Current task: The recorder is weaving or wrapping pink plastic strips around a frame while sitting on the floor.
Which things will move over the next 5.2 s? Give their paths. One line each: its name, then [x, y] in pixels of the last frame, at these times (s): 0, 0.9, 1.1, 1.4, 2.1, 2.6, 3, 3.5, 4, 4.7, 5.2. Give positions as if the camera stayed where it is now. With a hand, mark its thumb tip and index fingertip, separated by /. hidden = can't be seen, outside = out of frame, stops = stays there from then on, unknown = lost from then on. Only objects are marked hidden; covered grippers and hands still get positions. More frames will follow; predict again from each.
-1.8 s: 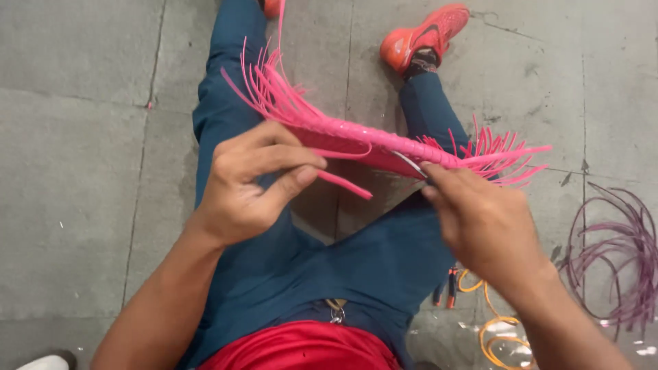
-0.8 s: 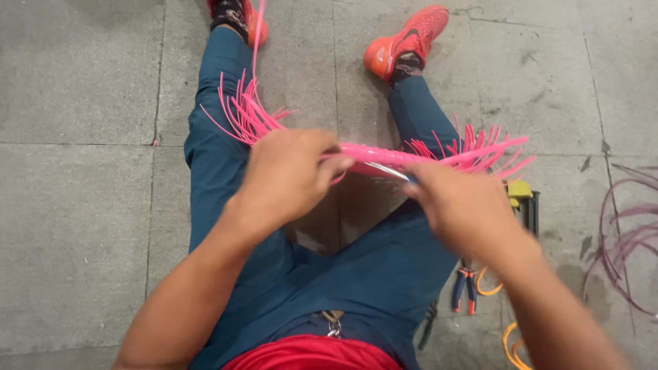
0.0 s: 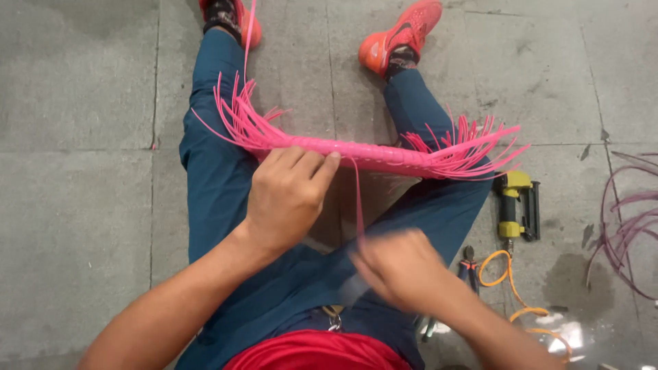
pink woven panel on frame: [352, 158] [333, 151] [331, 150] [332, 150] [347, 157] [358, 155] [340, 155] [334, 160] [344, 149] [339, 133] [326, 131]
short pink plastic strip: [360, 211] [333, 226] [333, 223] [325, 196] [343, 168] [364, 146] [356, 164] [351, 203] [381, 195] [379, 107] [361, 149]
blue-handled metal weaving awl: [355, 286] [413, 173] [421, 171] [410, 168] [387, 161] [370, 193] [358, 216] [344, 242] [417, 247] [398, 122] [380, 152]
left hand: [325, 178]/[336, 155] [328, 228]/[318, 226] [327, 225]/[318, 223] [318, 198]/[310, 199] [346, 154]/[333, 157] [364, 154]/[346, 154] [355, 175]/[342, 169] [329, 237]/[326, 216] [327, 162]/[330, 154] [343, 101]/[342, 83] [330, 118]/[335, 111]
right hand: [363, 262]/[381, 263] [415, 196]/[387, 153] [400, 182]/[387, 145] [404, 176]/[386, 143] [395, 162]/[377, 151] [397, 166]/[373, 152] [370, 166]/[388, 164] [347, 239]/[353, 239] [389, 236]/[400, 251] [371, 114]/[363, 129] [357, 149]/[365, 166]

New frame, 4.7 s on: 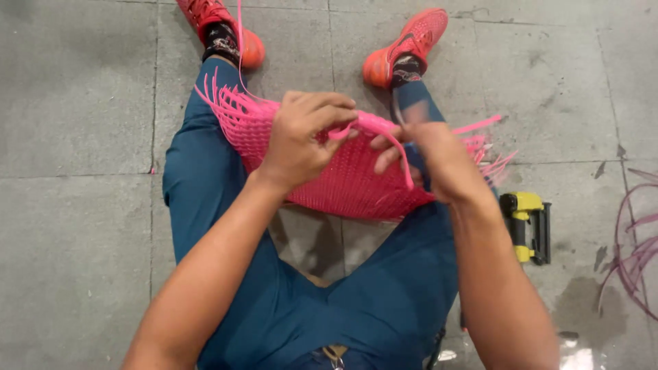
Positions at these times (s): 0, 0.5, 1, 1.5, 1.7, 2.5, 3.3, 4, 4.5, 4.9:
pink woven panel on frame: [350, 164] [335, 166] [340, 188] [331, 174] [353, 160] [332, 178] [333, 177] [331, 177] [325, 173] [322, 179]
short pink plastic strip: [391, 139] [373, 180] [373, 222] [411, 281] [339, 127] [342, 188] [338, 181] [330, 272] [364, 192] [340, 192]
blue-handled metal weaving awl: [411, 152] [393, 183] [399, 251] [469, 283] hidden hidden [422, 195] [463, 209] [381, 181] [377, 189]
left hand: [353, 133]/[351, 116] [339, 153]/[343, 146] [334, 182]/[342, 174] [392, 263]/[400, 251] [323, 116]/[327, 100] [336, 134]/[317, 145] [325, 151]/[317, 166] [352, 252]/[378, 240] [345, 204]/[350, 199] [357, 179]/[342, 188]
right hand: [382, 145]/[375, 158] [369, 181]/[378, 197] [377, 238]/[400, 255] [460, 317]/[461, 312] [453, 178]/[446, 157] [404, 199]/[406, 175] [420, 204]/[424, 167] [424, 219]/[397, 180] [402, 191]/[386, 170] [389, 177]/[403, 173]

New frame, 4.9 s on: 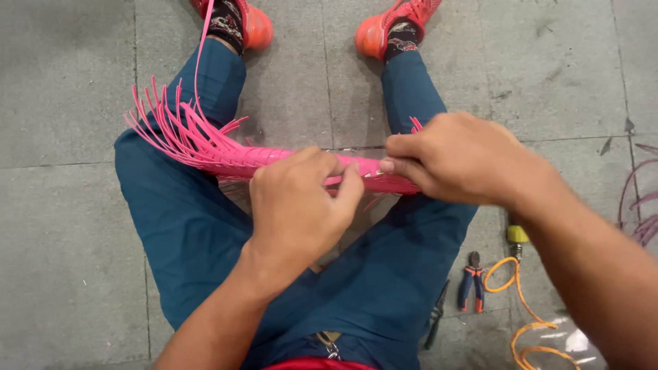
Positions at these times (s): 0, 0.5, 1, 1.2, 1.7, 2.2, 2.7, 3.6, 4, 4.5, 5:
pink woven panel on frame: [314, 166] [325, 172] [319, 164] [311, 162] [329, 166] [312, 159] [314, 157] [316, 167] [318, 157] [316, 161] [325, 157]
short pink plastic strip: [334, 181] [352, 184] [359, 212] [436, 211] [421, 186] [375, 132] [366, 156] [407, 166] [404, 175] [400, 186] [481, 147]
blue-handled metal weaving awl: [376, 174] [415, 163] hidden hidden hidden [385, 159] [382, 154] [377, 145] [435, 126] [397, 155] [562, 191]
left hand: [353, 166]/[337, 176] [358, 177]/[347, 179] [350, 181]/[364, 165] [346, 185]/[363, 165] [371, 200]/[374, 206] [328, 158]/[322, 174] [365, 157]/[347, 166] [362, 160]/[337, 164] [377, 168]/[361, 166] [378, 174]/[384, 154] [379, 173]/[390, 150]
right hand: [389, 161]/[404, 156] [420, 173]/[426, 163] [400, 198]/[429, 199] [474, 265]/[520, 266] [447, 196]/[416, 175] [415, 166]/[380, 156] [390, 158]/[407, 147] [381, 152]/[406, 154] [409, 149]/[422, 135] [398, 166]/[402, 149] [540, 188]/[527, 201]

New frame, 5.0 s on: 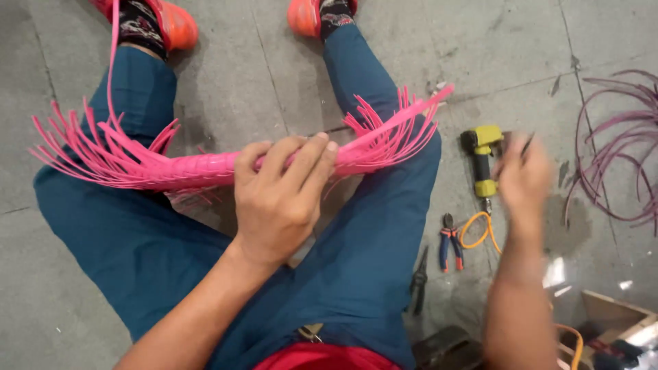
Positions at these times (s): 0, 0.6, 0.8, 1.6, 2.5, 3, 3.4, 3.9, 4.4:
pink woven panel on frame: [257, 168] [252, 187] [247, 182] [271, 187] [271, 187] [271, 187] [271, 187] [264, 183] [255, 183]
long pink plastic strip: [112, 51] [112, 51] [112, 51] outside outside hidden outside [87, 68] [94, 83]
blue-handled metal weaving awl: [522, 149] hidden hidden hidden hidden hidden hidden hidden [326, 118]
dark green-handled snips: [418, 280] [422, 284] [414, 282] [347, 271] [209, 240] [427, 214] hidden hidden hidden
left hand: [324, 171]/[329, 146] [314, 183]/[323, 163] [326, 204]/[334, 168] [108, 106]/[99, 108] [70, 206]/[98, 228] outside outside [226, 134]/[228, 131] [226, 131]/[216, 129]
right hand: [502, 150]/[492, 164] [426, 274]/[439, 276] [428, 283]/[437, 274] [370, 297]/[348, 269] [186, 248]/[179, 250] [473, 197]/[439, 199] unknown

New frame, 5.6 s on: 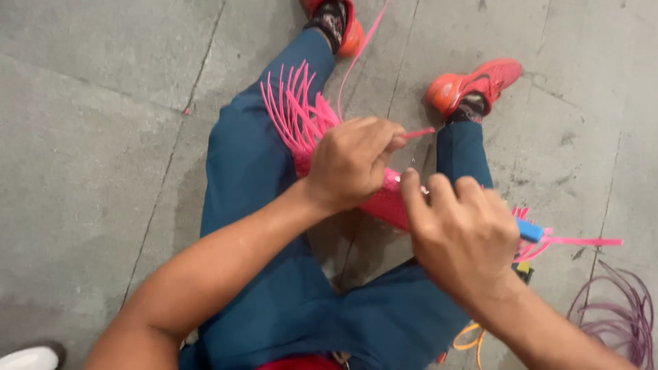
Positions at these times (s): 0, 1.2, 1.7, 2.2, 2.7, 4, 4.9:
pink woven panel on frame: [389, 200] [394, 207] [396, 200] [399, 194] [400, 185] [395, 191] [408, 203]
long pink plastic strip: [355, 62] [355, 56] [366, 30] [401, 45] [394, 57] [389, 66] [385, 69]
blue-handled metal weaving awl: [473, 210] [470, 212] [495, 213] [523, 214] [492, 216] [471, 227] [458, 206]
left hand: [399, 138]/[395, 133] [396, 175]/[371, 166] [426, 171]/[418, 163] [404, 95]/[401, 126] [410, 126]/[411, 134] [395, 158]/[388, 153] [402, 181]/[391, 180]
right hand: [420, 197]/[413, 172] [427, 206]/[427, 201] [446, 229]/[462, 223] [461, 221]/[438, 191] [439, 190]/[432, 161] [435, 214]/[418, 184] [427, 230]/[451, 205]

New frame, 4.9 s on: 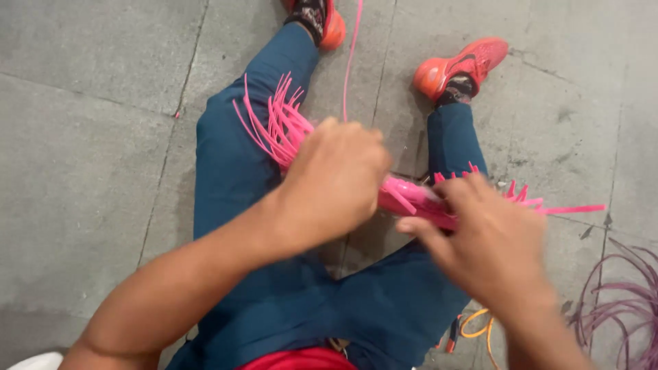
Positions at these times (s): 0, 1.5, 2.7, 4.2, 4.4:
pink woven panel on frame: [386, 195] [389, 193] [394, 191] [403, 178] [401, 177]
long pink plastic strip: [350, 62] [316, 70] [316, 58] [329, 52] [323, 55]
blue-handled metal weaving awl: [437, 195] [485, 228] [435, 175] [508, 230] [491, 221]
left hand: [377, 173]/[367, 174] [402, 169]/[391, 170] [402, 181]/[380, 183] [401, 157]/[400, 155] [398, 163]/[399, 159]
right hand: [407, 221]/[430, 194] [443, 225]/[422, 181] [438, 210]/[410, 184] [456, 215]/[448, 176] [447, 207]/[439, 179]

